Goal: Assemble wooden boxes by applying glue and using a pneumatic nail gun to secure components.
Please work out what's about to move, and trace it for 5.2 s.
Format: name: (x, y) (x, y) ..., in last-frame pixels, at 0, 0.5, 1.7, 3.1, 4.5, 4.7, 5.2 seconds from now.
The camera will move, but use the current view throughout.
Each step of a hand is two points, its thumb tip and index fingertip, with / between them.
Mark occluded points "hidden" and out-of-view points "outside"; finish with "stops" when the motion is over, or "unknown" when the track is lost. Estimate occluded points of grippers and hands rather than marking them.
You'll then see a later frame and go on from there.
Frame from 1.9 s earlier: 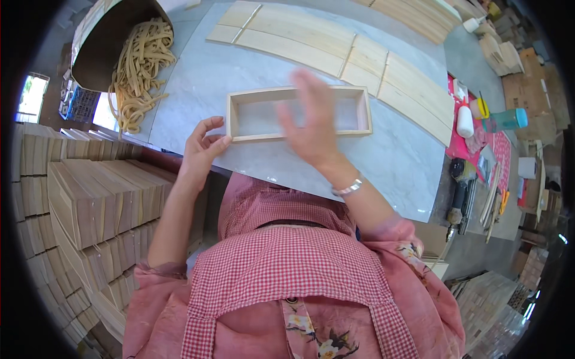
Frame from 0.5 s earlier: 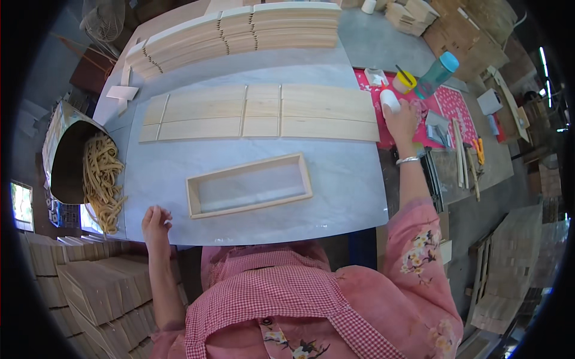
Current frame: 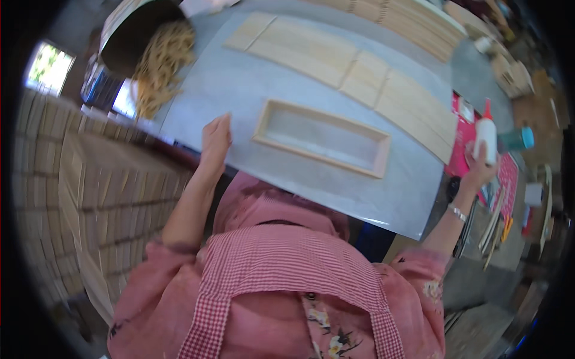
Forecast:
white glue bottle with red nozzle: (486, 137) (328, 152) (307, 114) hidden (297, 161) (309, 169) (358, 192)
left hand: (227, 117)/(229, 133) (238, 117)/(236, 124) (239, 119)/(236, 127) (234, 117)/(231, 125) (242, 117)/(236, 130) stops
right hand: (483, 142)/(488, 147) (340, 159)/(362, 139) (310, 121)/(336, 101) unknown

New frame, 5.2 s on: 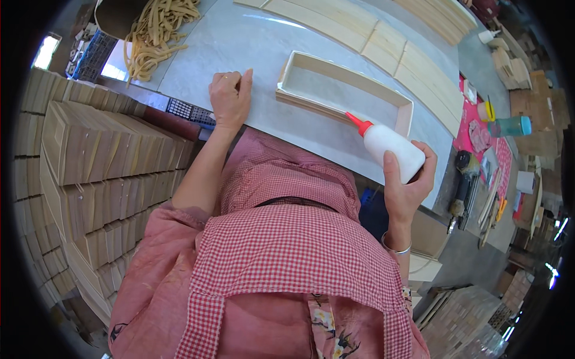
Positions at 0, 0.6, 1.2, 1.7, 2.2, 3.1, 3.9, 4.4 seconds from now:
rectangular wooden box frame: (346, 95) (346, 95) (346, 95) (346, 95) (346, 95) (346, 95) (346, 95) (346, 115)
white glue bottle with red nozzle: (392, 151) (429, 177) (452, 160) (471, 118) stops
thin rectangular wooden panel: hidden hidden hidden hidden (423, 267) (496, 113) (367, 91) (350, 91)
left hand: (251, 75)/(243, 89) (246, 73)/(238, 85) (239, 74)/(233, 88) (220, 76)/(216, 86) (225, 62)/(216, 79) (244, 90)/(244, 84) (240, 114)/(238, 105) (279, 101)/(274, 88)
right hand: (387, 156)/(414, 143) (424, 180)/(445, 175) (450, 163)/(461, 167) (467, 115)/(477, 118) (442, 256)/(440, 269) (472, 184)/(491, 164) (427, 139)/(410, 88) (409, 140)/(395, 88)

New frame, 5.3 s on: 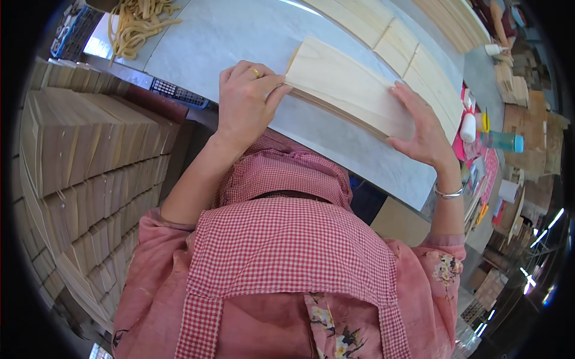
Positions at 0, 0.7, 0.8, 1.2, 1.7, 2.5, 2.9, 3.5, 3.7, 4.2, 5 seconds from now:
rectangular wooden box frame: (340, 109) (343, 113) (336, 113) (334, 111) (328, 112) (344, 114) (349, 104) (357, 102) (356, 101) (343, 100) (347, 103)
thin rectangular wooden panel: (349, 88) (356, 92) (357, 93) (356, 94) (350, 93) (377, 100) (374, 99) (378, 99) (377, 98) (370, 97) (354, 94)
left hand: (284, 88)/(282, 79) (273, 84)/(276, 76) (272, 80)/(274, 73) (264, 72)/(267, 73) (266, 75)/(270, 75) (349, 111)/(359, 88) (376, 137)/(388, 116) (376, 138)/(386, 119) (377, 139)/(386, 120) (377, 114)/(388, 92) (274, 59)/(263, 57)
right hand: (397, 138)/(394, 91) (422, 141)/(424, 130) (415, 146)/(411, 141) (400, 141)/(396, 146) (394, 144)/(389, 142) (397, 154)/(402, 150) (396, 151)/(400, 149) (405, 125)/(407, 123) (407, 116)/(406, 119) stops

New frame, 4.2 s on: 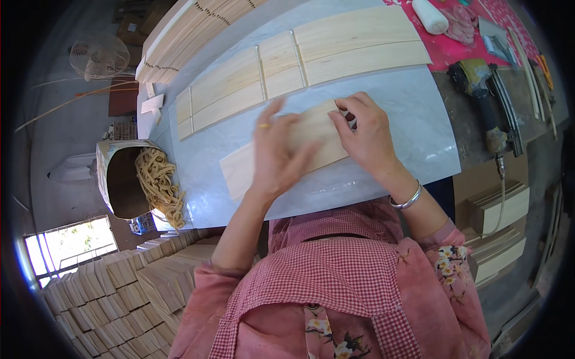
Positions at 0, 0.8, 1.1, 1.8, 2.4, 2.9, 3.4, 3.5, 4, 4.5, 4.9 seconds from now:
thin rectangular wooden panel: (286, 148) (287, 149) (286, 149) (288, 152) (274, 155) (278, 154) (285, 151) stops
yellow pneumatic nail gun: (482, 97) (482, 97) (482, 97) (482, 97) (483, 91) (489, 62) (397, 108) (394, 108) (385, 87) (378, 82) (357, 59)
left hand: (308, 149)/(293, 127) (230, 181)/(229, 181) (230, 183)/(221, 178) (333, 162)/(318, 133) (329, 142)/(307, 123) (330, 130)/(305, 113) (334, 126)/(307, 103) (334, 127)/(308, 103) (333, 125)/(308, 103) (335, 129)/(309, 105) (336, 131)/(308, 106)
right hand: (337, 116)/(338, 110) (337, 114)/(342, 113) (339, 115)/(342, 112) (361, 153)/(365, 153) (484, 115)/(496, 94) (488, 95)/(495, 84) (391, 149)/(405, 135) (387, 150)/(400, 138) (374, 126)/(392, 118) (365, 122)/(385, 113) (349, 98)/(369, 90)

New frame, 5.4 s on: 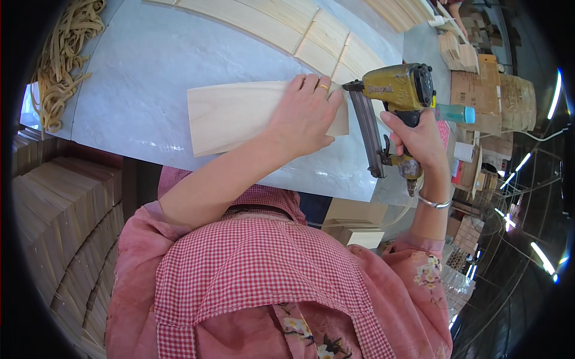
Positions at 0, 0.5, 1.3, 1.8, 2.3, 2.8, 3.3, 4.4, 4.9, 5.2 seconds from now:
rectangular wooden box frame: (266, 118) (267, 118) (284, 123) (267, 127) (255, 132) (255, 128) (236, 125) (226, 126) (272, 121) (279, 117)
thin rectangular wooden panel: (266, 114) (269, 116) (290, 120) (276, 123) (262, 123) (262, 121) (244, 107) (236, 124) (281, 118) (286, 116)
yellow pneumatic nail gun: (395, 99) (406, 114) (371, 158) (368, 159) (311, 180) (310, 183) (300, 149) (302, 88) (371, 96) (372, 98)
left hand: (328, 125)/(331, 93) (236, 141)/(238, 105) (245, 135)/(246, 107) (234, 143)/(229, 113) (231, 148)/(220, 118) (234, 150)/(224, 111) (237, 148)/(223, 83) (207, 157)/(181, 114) (275, 143)/(270, 110) (290, 138)/(291, 106)
right hand: (385, 114)/(390, 118) (396, 133)/(403, 130) (358, 179)/(366, 176) (347, 183)/(359, 178) (293, 201)/(311, 192) (287, 206)/(306, 194) (280, 184)/(303, 161) (288, 125)/(311, 118) (360, 118)/(372, 118) (362, 120)/(373, 123)

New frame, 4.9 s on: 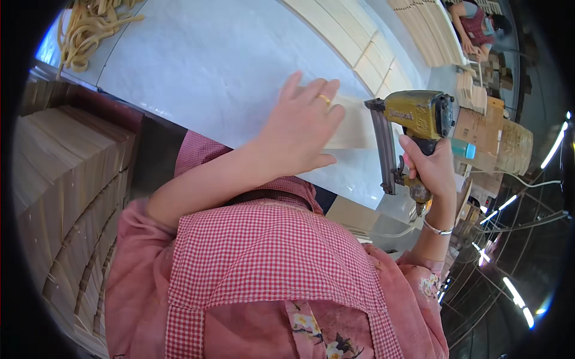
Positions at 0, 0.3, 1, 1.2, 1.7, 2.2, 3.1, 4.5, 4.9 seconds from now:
rectangular wooden box frame: (334, 123) (331, 120) (330, 121) (330, 122) (333, 122) (302, 67) hidden hidden hidden
thin rectangular wooden panel: (346, 123) (339, 121) (337, 121) (337, 122) (340, 122) (292, 47) hidden hidden hidden
yellow pneumatic nail gun: (413, 124) (413, 126) (409, 122) (410, 120) (414, 108) (419, 165) hidden hidden hidden
long grooved wooden strip: (358, 65) (358, 65) (358, 65) (358, 65) (358, 65) (358, 65) hidden (328, 55) (346, 57)
right hand: (403, 139)/(408, 141) (403, 141)/(407, 145) (400, 138)/(403, 141) (402, 138)/(405, 139) (409, 130)/(417, 129) (408, 181)/(420, 170) (391, 89)/(396, 85) (380, 121)/(391, 109) (405, 116)/(412, 113)

